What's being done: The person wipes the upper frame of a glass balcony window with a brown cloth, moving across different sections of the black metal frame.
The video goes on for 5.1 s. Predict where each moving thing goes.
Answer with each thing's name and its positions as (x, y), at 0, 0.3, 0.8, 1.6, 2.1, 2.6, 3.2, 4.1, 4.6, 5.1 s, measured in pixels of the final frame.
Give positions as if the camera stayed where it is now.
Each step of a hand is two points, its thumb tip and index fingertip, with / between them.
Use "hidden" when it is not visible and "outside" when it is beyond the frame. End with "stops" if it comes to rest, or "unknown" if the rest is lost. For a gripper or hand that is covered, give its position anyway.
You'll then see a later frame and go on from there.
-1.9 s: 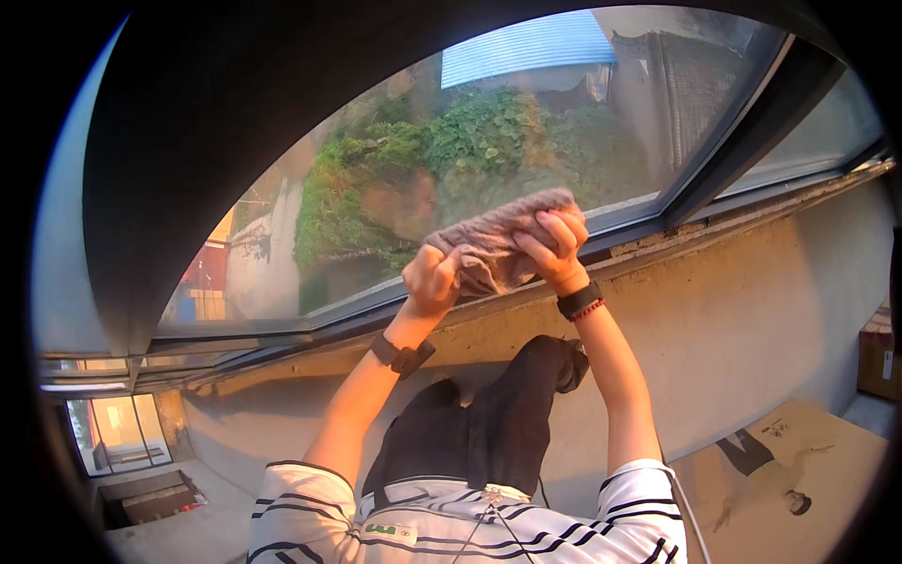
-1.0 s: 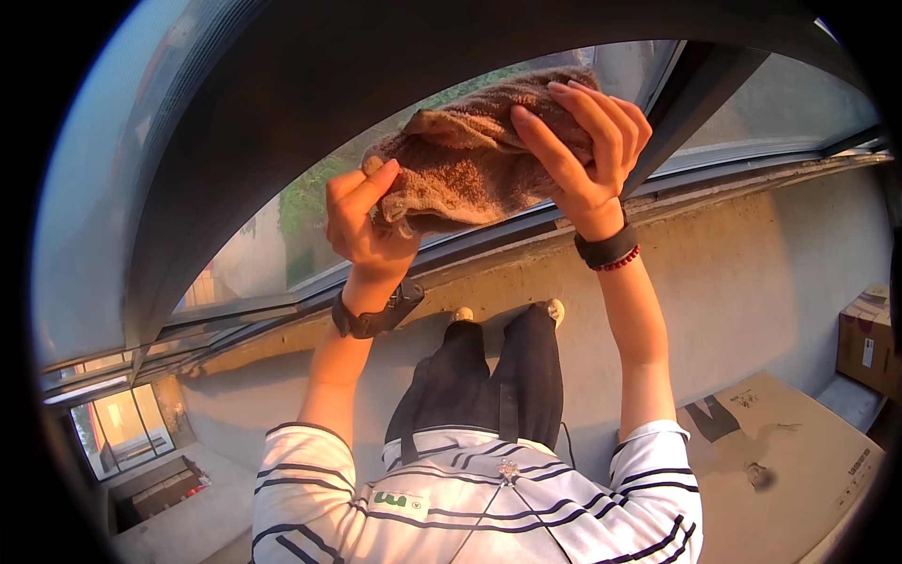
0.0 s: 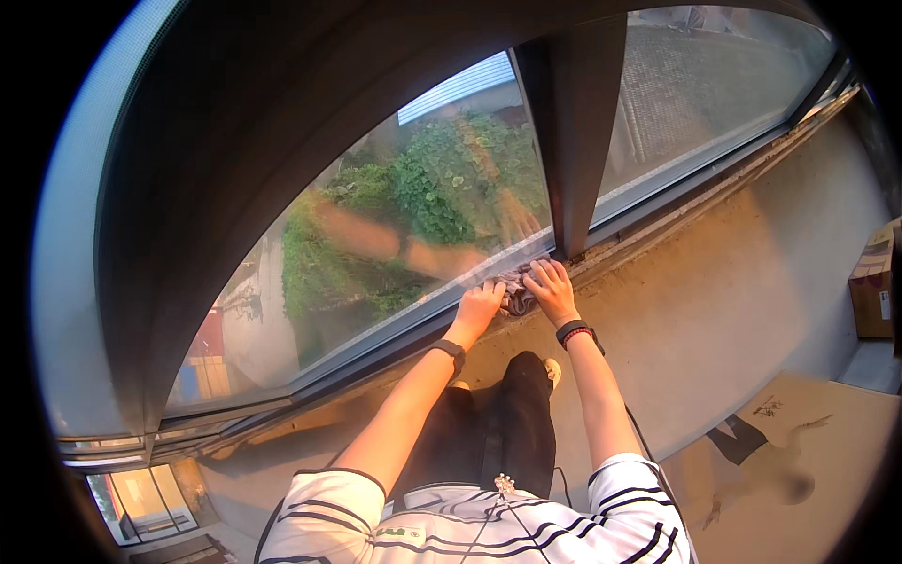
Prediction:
brown cloth: (516, 292) (511, 268) (461, 212) (547, 300) (695, 289) (710, 82) (628, 178) (674, 149) (734, 77) (664, 214)
left hand: (492, 295)/(493, 288) (476, 272)/(482, 262) (424, 241)/(401, 230) (527, 299)/(534, 286) (661, 282)/(668, 270) (672, 97)/(660, 58) (591, 201)/(592, 174) (640, 156)/(637, 139) (714, 89)/(695, 68) (639, 222)/(636, 211)
right hand: (529, 282)/(525, 276) (539, 252)/(531, 237) (503, 183)/(493, 167) (572, 286)/(565, 276) (721, 286)/(712, 268) (726, 100)/(740, 52) (642, 178)/(643, 187) (693, 145)/(687, 132) (743, 77)/(750, 59) (684, 202)/(671, 195)

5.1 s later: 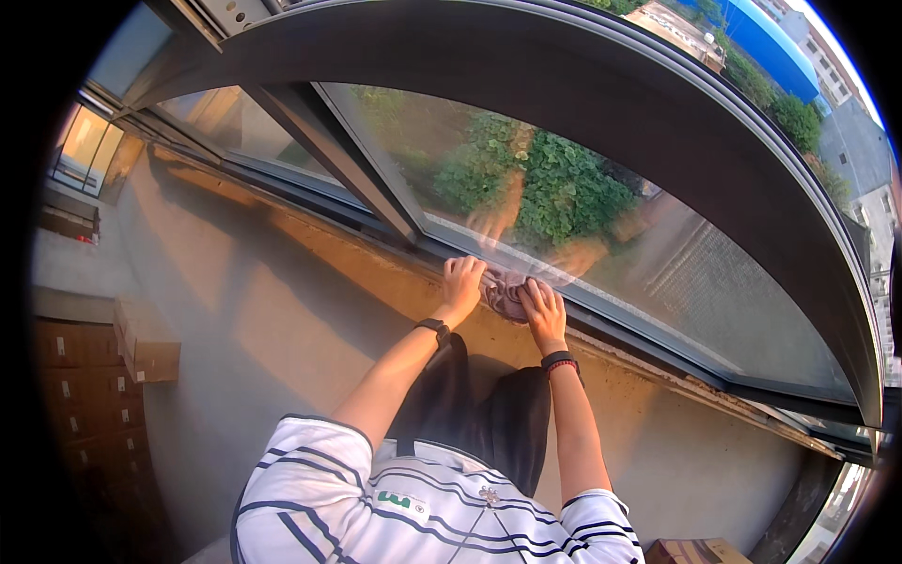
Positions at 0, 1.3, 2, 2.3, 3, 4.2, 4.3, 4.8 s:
brown cloth: (506, 293) (641, 313) (633, 332) (607, 384) (586, 391) (645, 400) (647, 411) (678, 396)
left hand: (483, 277)/(489, 268) (638, 249)/(610, 232) (617, 380)/(629, 347) (586, 476)/(605, 462) (571, 301)/(552, 300) (627, 415)/(640, 388) (620, 442)/(647, 431) (592, 420)/(593, 376)
right hand: (532, 304)/(525, 287) (664, 346)/(683, 316) (644, 337)/(643, 314) (667, 389)/(641, 358) (646, 388)/(608, 370) (644, 427)/(640, 403) (636, 416)/(631, 396) (723, 396)/(714, 342)

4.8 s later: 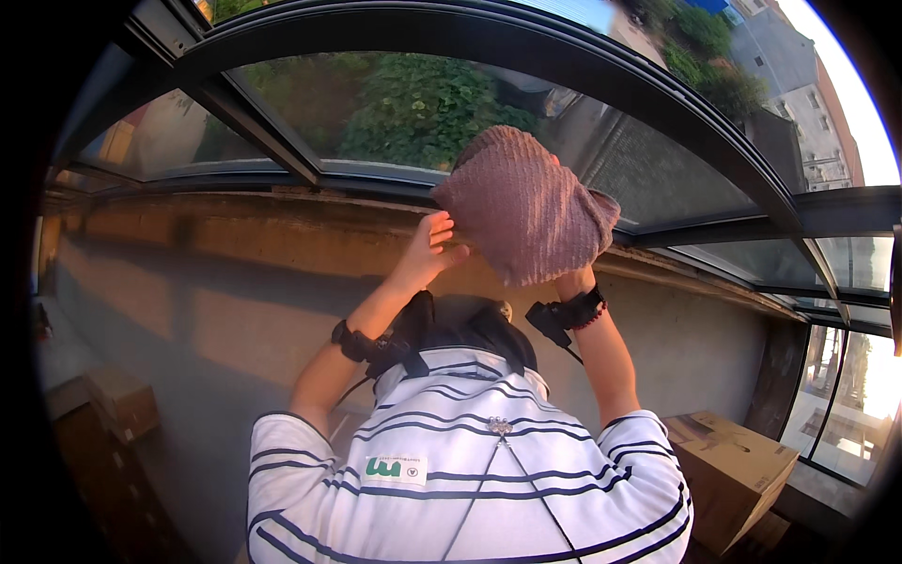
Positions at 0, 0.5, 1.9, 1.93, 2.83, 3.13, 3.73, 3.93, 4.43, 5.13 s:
brown cloth: (524, 204) (482, 190) (486, 189) (485, 193) (591, 131) (582, 161) (539, 220) (566, 206) (654, 168) (566, 229)
left hand: (461, 242)/(457, 216) (434, 167)/(456, 165) (466, 184)/(457, 181) (463, 190)/(455, 186) (571, 103)/(559, 89) (561, 157)/(548, 141) (531, 212)/(515, 210) (556, 193)/(538, 190) (641, 145)/(627, 126) (557, 224)/(544, 220)
right hand: (561, 191)/(542, 159) (556, 211)/(543, 165) (507, 186)/(525, 185) (503, 191)/(521, 190) (646, 131)/(647, 121) (620, 171)/(625, 163) (559, 214)/(567, 216) (589, 200)/(594, 204) (693, 170)/(695, 168) (587, 223)/(588, 225)

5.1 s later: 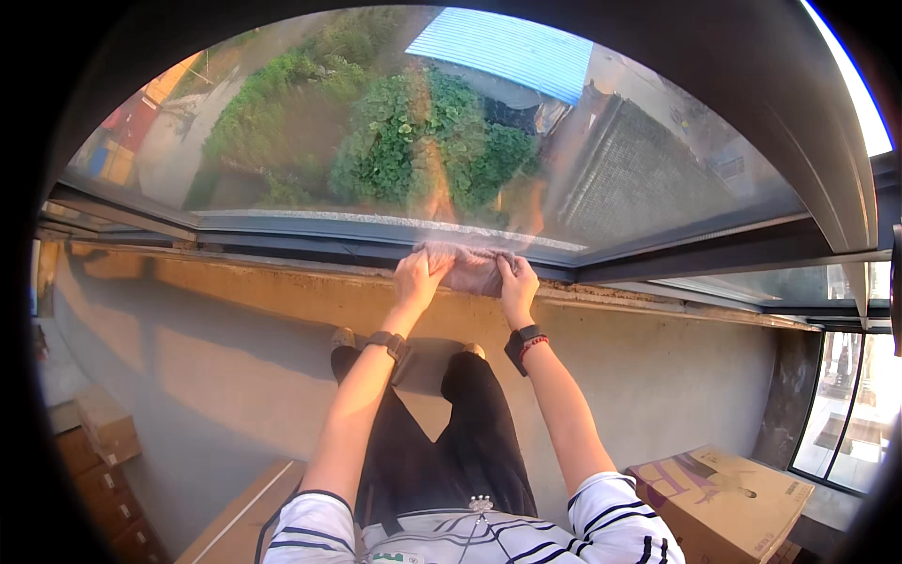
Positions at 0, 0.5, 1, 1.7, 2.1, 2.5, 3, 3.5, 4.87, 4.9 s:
brown cloth: (468, 269) (671, 175) (747, 221) (560, 268) (579, 227) (588, 284) (803, 268) (715, 272) (507, 271) (498, 268)
left hand: (451, 264)/(433, 259) (639, 112)/(594, 69) (736, 216)/(715, 180) (542, 265)/(520, 253) (553, 229)/(529, 203) (567, 281)/(553, 266) (784, 278)/(780, 241) (696, 288)/(693, 259) (480, 265)/(470, 267) (472, 263)/(462, 266)
right hand: (500, 257)/(506, 259) (685, 189)/(781, 191) (764, 235)/(791, 267) (580, 270)/(596, 271) (608, 232)/(651, 242) (620, 289)/(636, 285) (821, 275)/(834, 283) (733, 282)/(755, 266) (515, 269)/(539, 267) (506, 268)/(530, 267)

